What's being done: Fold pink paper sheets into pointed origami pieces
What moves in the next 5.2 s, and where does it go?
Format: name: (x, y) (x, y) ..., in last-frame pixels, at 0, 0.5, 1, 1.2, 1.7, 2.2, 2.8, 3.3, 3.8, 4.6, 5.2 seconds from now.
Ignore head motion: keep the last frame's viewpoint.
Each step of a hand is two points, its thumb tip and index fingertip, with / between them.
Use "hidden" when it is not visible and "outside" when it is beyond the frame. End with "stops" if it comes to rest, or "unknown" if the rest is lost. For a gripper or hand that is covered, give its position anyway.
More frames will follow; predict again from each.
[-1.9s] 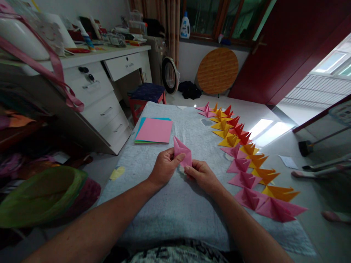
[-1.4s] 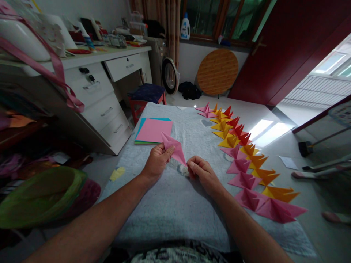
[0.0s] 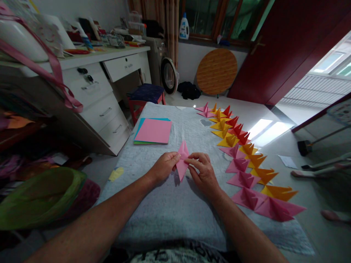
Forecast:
partly folded pink origami paper: (182, 160) (182, 168) (182, 168) (182, 169) (183, 168) (182, 168) (182, 167) (183, 169) (184, 170) (183, 167) (182, 166)
left hand: (183, 155)/(179, 166) (178, 162)/(181, 160) (177, 172)/(180, 170) (176, 172)/(180, 170) (177, 164)/(176, 167) (178, 162)/(175, 165) (176, 163)/(179, 158) (181, 166)/(185, 162) (192, 192)/(186, 164) (191, 196)/(184, 166) (191, 196)/(187, 170)
right hand: (191, 165)/(183, 162) (187, 169)/(179, 170) (187, 171)/(180, 170) (187, 167)/(182, 169) (188, 164)/(187, 162) (188, 164)/(186, 165) (187, 171)/(179, 168) (191, 167)/(184, 167) (187, 163)/(190, 156) (190, 164)/(185, 153) (189, 166)/(181, 156)

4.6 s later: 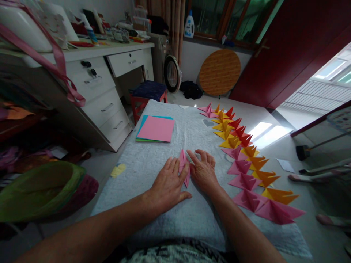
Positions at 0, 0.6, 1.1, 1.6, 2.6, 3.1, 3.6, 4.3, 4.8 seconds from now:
partly folded pink origami paper: (184, 167) (184, 165) (183, 161) (184, 159) (184, 167) (184, 166) (178, 162) (182, 166) (184, 164)
left hand: (192, 196)/(186, 165) (192, 195)/(189, 169) (192, 195)/(189, 171) (191, 196)/(189, 172) (182, 166)/(181, 169) (181, 165)/(183, 164) (182, 152)/(182, 158) (176, 161)/(177, 160) (179, 167)/(181, 168)
right hand: (192, 164)/(187, 152) (190, 165)/(183, 155) (186, 162)/(183, 150) (185, 164)/(180, 159) (190, 162)/(190, 161) (188, 164)/(186, 161) (189, 169)/(183, 156) (190, 163)/(184, 165) (190, 167)/(184, 167)

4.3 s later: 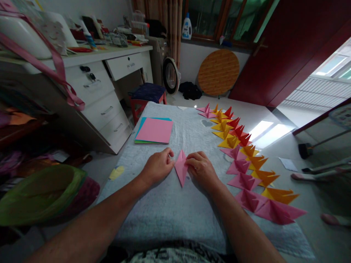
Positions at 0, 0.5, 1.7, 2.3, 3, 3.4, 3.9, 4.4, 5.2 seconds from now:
partly folded pink origami paper: (181, 167) (183, 165) (182, 160) (183, 161) (181, 157) (180, 159) stops
left hand: (174, 163)/(175, 161) (178, 169)/(179, 169) (178, 160)/(177, 160) (182, 161)/(187, 156) (179, 161)/(183, 145) (178, 161)/(181, 144) (178, 166)/(181, 164) (170, 175)/(179, 167) (176, 156)/(179, 155)
right hand: (188, 164)/(183, 166) (188, 168)/(183, 168) (187, 160)/(188, 165) (188, 161)/(185, 163) (182, 169)/(180, 165) (181, 167)/(179, 155) (183, 161)/(179, 152) (185, 162)/(180, 150) (193, 160)/(188, 160)

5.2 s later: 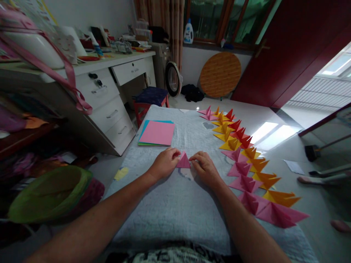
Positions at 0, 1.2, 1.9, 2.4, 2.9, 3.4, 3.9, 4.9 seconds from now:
partly folded pink origami paper: (184, 161) (185, 166) (184, 167) (184, 169) (185, 169) (185, 170) (184, 169) (182, 170)
left hand: (178, 157)/(181, 157) (185, 164)/(184, 165) (189, 162)/(187, 166) (190, 162)/(186, 168) (189, 161)/(187, 166) (190, 164)/(188, 165) (192, 167)/(185, 168) (188, 165)/(188, 167)
right hand: (194, 161)/(189, 161) (190, 164)/(190, 167) (190, 161)/(190, 163) (191, 161)/(189, 163) (190, 163)/(187, 164) (191, 166)/(188, 167) (189, 163)/(190, 168) (189, 164)/(191, 167)

